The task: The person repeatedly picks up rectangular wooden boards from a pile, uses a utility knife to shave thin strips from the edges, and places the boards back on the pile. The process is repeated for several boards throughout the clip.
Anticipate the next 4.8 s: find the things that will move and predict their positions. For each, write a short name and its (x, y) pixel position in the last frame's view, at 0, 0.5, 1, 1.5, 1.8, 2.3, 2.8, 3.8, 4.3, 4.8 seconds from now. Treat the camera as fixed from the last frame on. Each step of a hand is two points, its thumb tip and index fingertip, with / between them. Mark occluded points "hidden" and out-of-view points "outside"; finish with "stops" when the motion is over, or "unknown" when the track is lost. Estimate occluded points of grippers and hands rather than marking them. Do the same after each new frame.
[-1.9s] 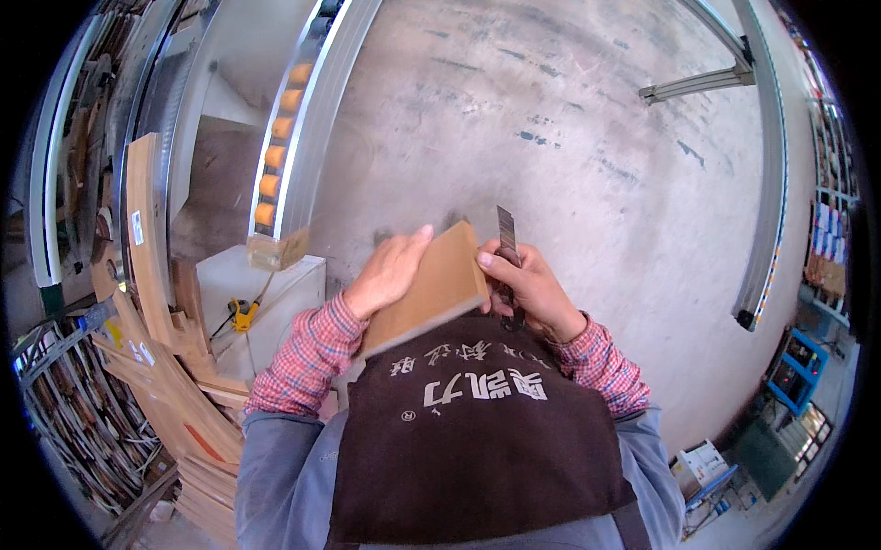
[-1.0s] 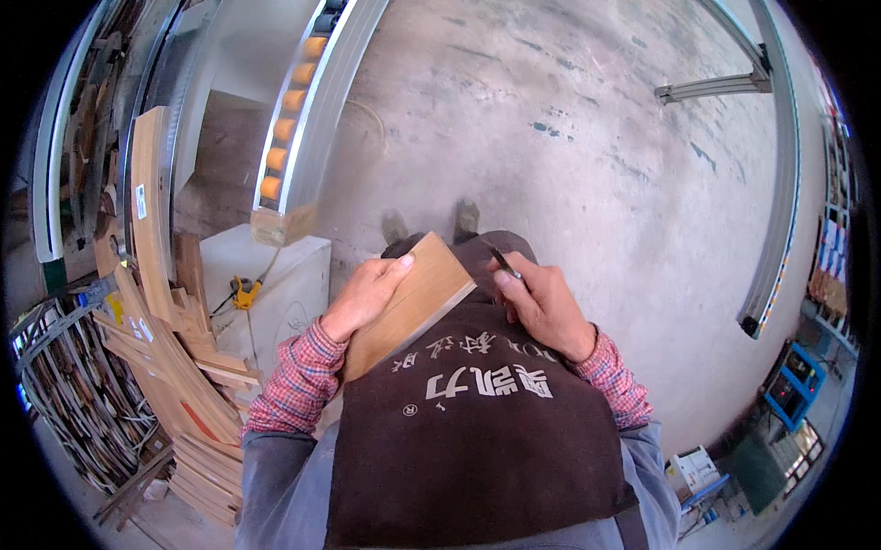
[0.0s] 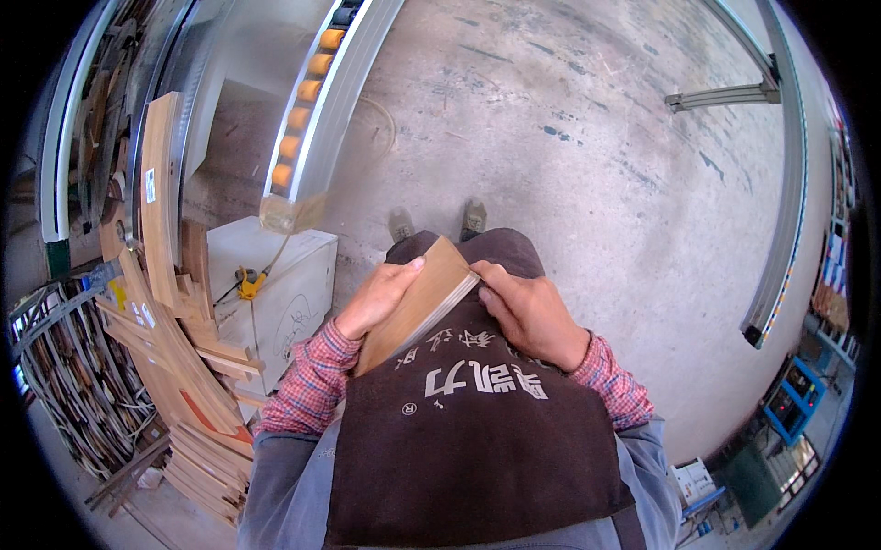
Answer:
utility knife: (480, 276) (500, 267) (482, 276) (480, 270) (480, 245) (508, 236) (521, 243) (481, 264) (489, 276) (491, 285)
rectangular wooden board: (420, 301) (423, 301) (425, 294) (428, 290) (430, 292) (430, 285) (424, 287) (428, 281) (432, 286) (438, 292)
left hand: (417, 260)/(425, 284) (422, 261)/(433, 285) (423, 255)/(436, 279) (424, 252)/(440, 279) (426, 255)/(438, 283) (432, 240)/(445, 276) (425, 242)/(440, 277) (429, 238)/(446, 270) (435, 245)/(450, 281) (441, 259)/(450, 289)
right hand: (485, 298)/(479, 268) (492, 283)/(486, 262) (486, 296)/(482, 264) (488, 287)/(482, 256) (489, 261)/(483, 239) (512, 254)/(500, 230) (523, 255)/(507, 242) (487, 288)/(487, 251) (493, 288)/(499, 265) (490, 283)/(502, 278)

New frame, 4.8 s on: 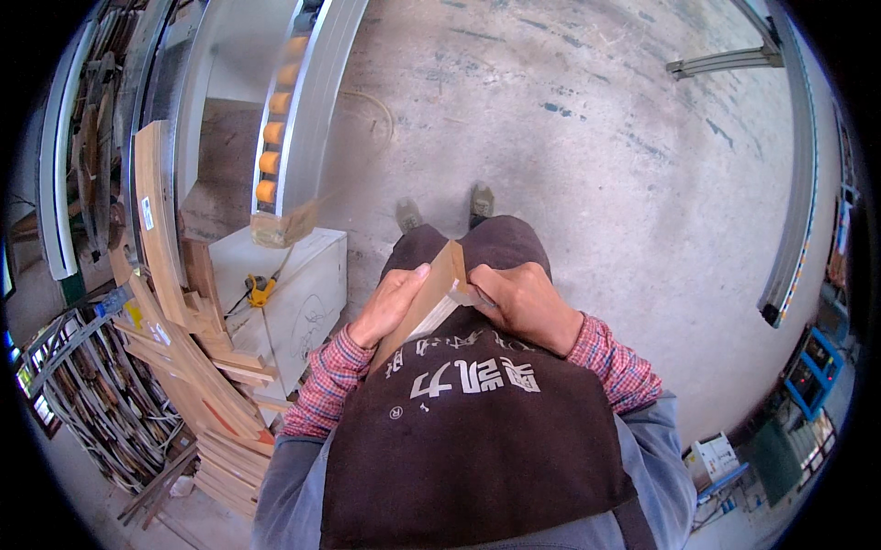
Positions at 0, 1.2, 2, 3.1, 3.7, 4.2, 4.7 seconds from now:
utility knife: (474, 296) (464, 304) (485, 215) (484, 216) (464, 305) (479, 256) (473, 248)
rectangular wooden board: (425, 301) (415, 285) (436, 307) (421, 309) (415, 299) (421, 296) (426, 296)
left hand: (424, 268)/(439, 295) (398, 241)/(417, 270) (426, 260)/(426, 286) (405, 254)/(410, 282) (405, 255)/(407, 282) (410, 250)/(410, 279) (419, 251)/(403, 277)
right hand: (472, 294)/(484, 287) (461, 328)/(483, 296) (483, 233)/(503, 233) (484, 236)/(508, 227) (463, 322)/(493, 290) (480, 275)/(511, 252) (468, 253)/(493, 240)

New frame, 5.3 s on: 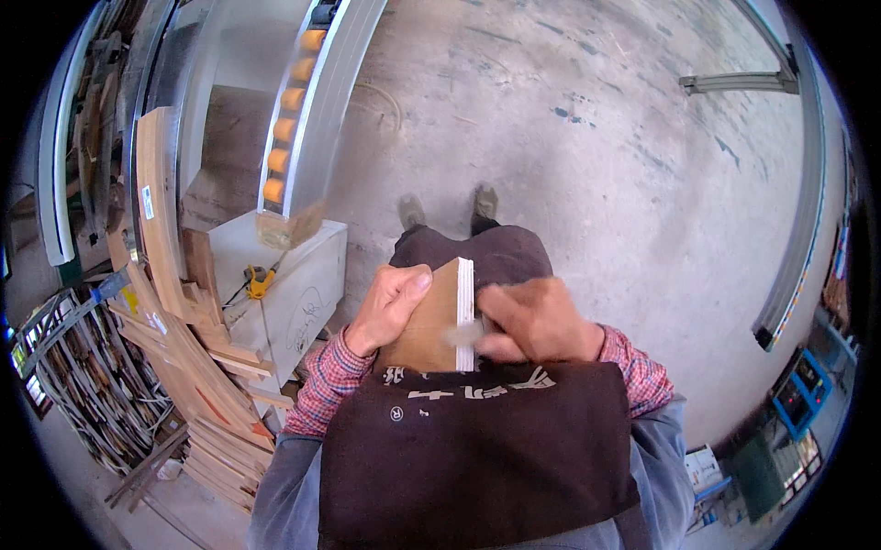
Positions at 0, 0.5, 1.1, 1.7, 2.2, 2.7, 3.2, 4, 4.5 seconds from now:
utility knife: (474, 331) (484, 324) (515, 263) (516, 292) (524, 273) (499, 346) (508, 323) (509, 290) (514, 285)
rectangular wooden board: (436, 319) (434, 316) (435, 324) (415, 344) (448, 324) (448, 330) (445, 330) (445, 325) (446, 320)
left hand: (428, 277)/(410, 299) (422, 272)/(410, 296) (424, 275)/(413, 296) (388, 359)/(414, 306) (450, 380)/(457, 278) (453, 401)/(455, 286) (442, 404)/(452, 288) (439, 398)/(450, 278) (437, 396)/(451, 275)
right hand: (472, 331)/(496, 306) (485, 340)/(509, 311) (514, 274)/(534, 266) (482, 329)/(470, 306) (509, 311)/(514, 264) (504, 362)/(519, 338) (515, 340)/(527, 320) (514, 318)/(528, 308) (521, 314)/(531, 301)

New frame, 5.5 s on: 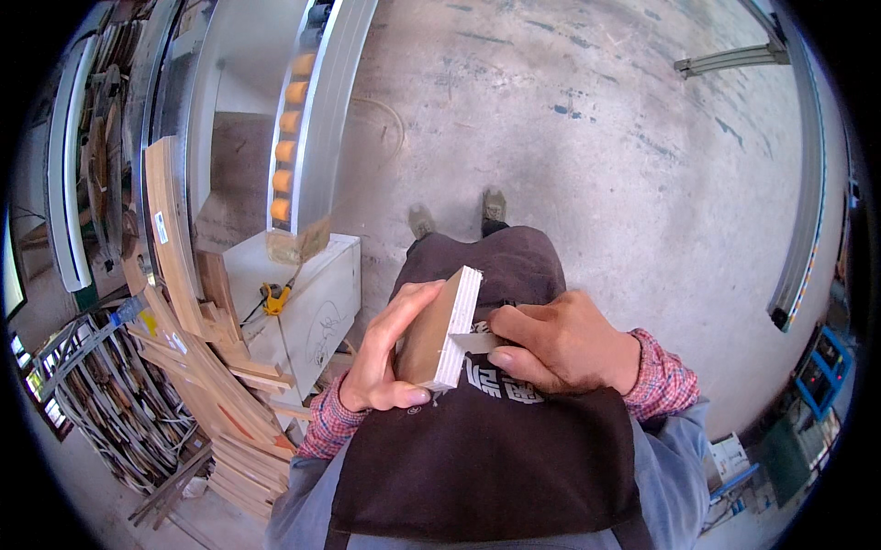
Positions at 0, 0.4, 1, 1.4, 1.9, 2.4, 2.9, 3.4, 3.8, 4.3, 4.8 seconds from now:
utility knife: (483, 342) (462, 359) (332, 389) (226, 402) (186, 377) (155, 345) (136, 325) (144, 352) (147, 369) (203, 267) (425, 186)
rectangular wooden board: (440, 329) (445, 336) (226, 365) (160, 293) (133, 254) (159, 211) (169, 235) stops
rectangular wooden board: hidden hidden (192, 337) (192, 337) (192, 337) (192, 337) (192, 337) (185, 329) (214, 349) (347, 347) (398, 299)
left hand: (422, 403)/(437, 286) (406, 422)/(417, 306) (127, 438)/(142, 377) (79, 315)/(100, 291) (61, 279)/(84, 254) (112, 227)/(103, 234) (121, 333)/(110, 336) (147, 354)/(137, 356) (164, 436)/(152, 403) (218, 406)/(274, 360) (320, 299)/(375, 290)
right hand: (494, 356)/(508, 334) (472, 358)/(488, 338) (317, 399)/(314, 379) (228, 409)/(227, 400) (188, 380)/(186, 373) (163, 353)/(163, 348) (145, 339)/(151, 333) (152, 363)/(155, 359) (153, 383)/(158, 378) (193, 303)/(199, 282) (399, 210)/(389, 208)

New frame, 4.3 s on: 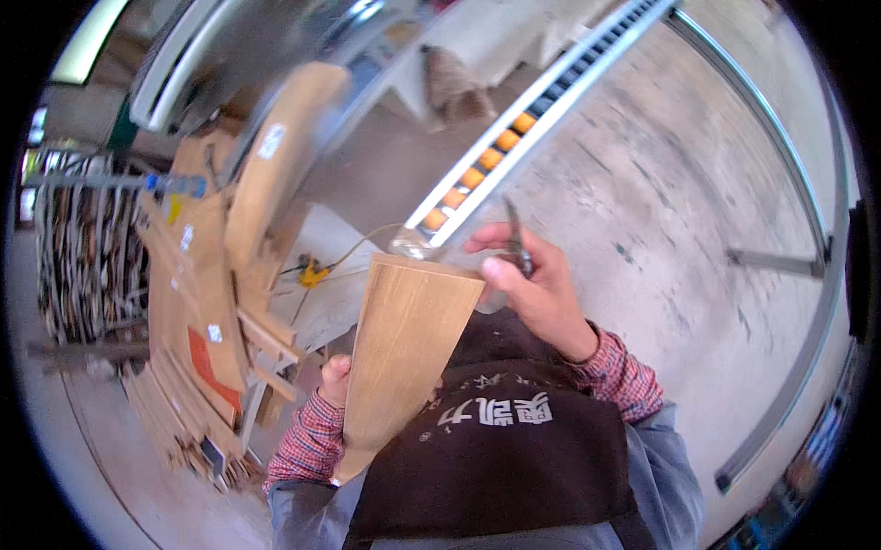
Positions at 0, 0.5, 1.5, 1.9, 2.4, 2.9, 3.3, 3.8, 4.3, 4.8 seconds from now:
utility knife: (519, 247) (631, 287) (637, 310) (642, 300) (639, 314) (689, 293) (693, 292) (679, 290) (675, 286) (681, 272)
rectangular wooden board: (402, 355) (465, 338) (478, 342) (497, 307) (503, 304) (577, 305) (587, 310) (578, 302) (574, 307) (561, 273)
left hand: (341, 356)/(419, 341) (463, 309)/(497, 325) (489, 309)/(514, 326) (523, 289)/(530, 302) (519, 292)/(535, 293) (615, 365)/(621, 304) (627, 359)/(648, 300) (614, 357)/(629, 300) (617, 361)/(636, 297) (606, 347)/(603, 292)
right hand: (487, 266)/(475, 248) (617, 293)/(603, 286) (627, 304)/(613, 307) (633, 291)/(622, 290) (621, 312)/(617, 309) (682, 297)/(660, 292) (689, 289)/(666, 291) (677, 290)/(653, 293) (673, 287)/(646, 287) (675, 274)/(649, 270)

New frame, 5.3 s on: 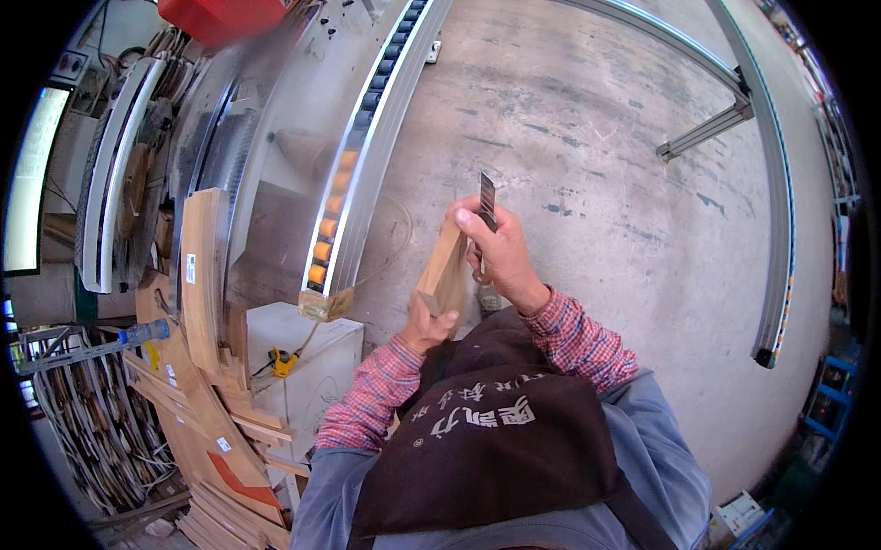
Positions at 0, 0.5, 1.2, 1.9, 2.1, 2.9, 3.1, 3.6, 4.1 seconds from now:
utility knife: (487, 212) (486, 230) (443, 302) (445, 304) (449, 302) (445, 299) (442, 295) (431, 306) (418, 336)
rectangular wooden board: (446, 267) (440, 285) (379, 383) (387, 364) (395, 351) (395, 327) (392, 323) (365, 381) (383, 390)
left hand: (455, 311)/(441, 268) (440, 329)/(429, 277) (346, 376)/(377, 360) (369, 342)/(381, 334) (381, 326)/(393, 333) (390, 330)/(388, 292) (400, 350)/(383, 289) (364, 345)/(394, 325) (385, 360)/(418, 342)
right hand: (461, 213)/(452, 218) (462, 229)/(447, 232) (416, 317)/(419, 316) (418, 331)/(421, 309) (430, 316)/(429, 302) (448, 312)/(434, 290) (440, 308)/(426, 288) (436, 320)/(424, 314) (427, 347)/(410, 329)

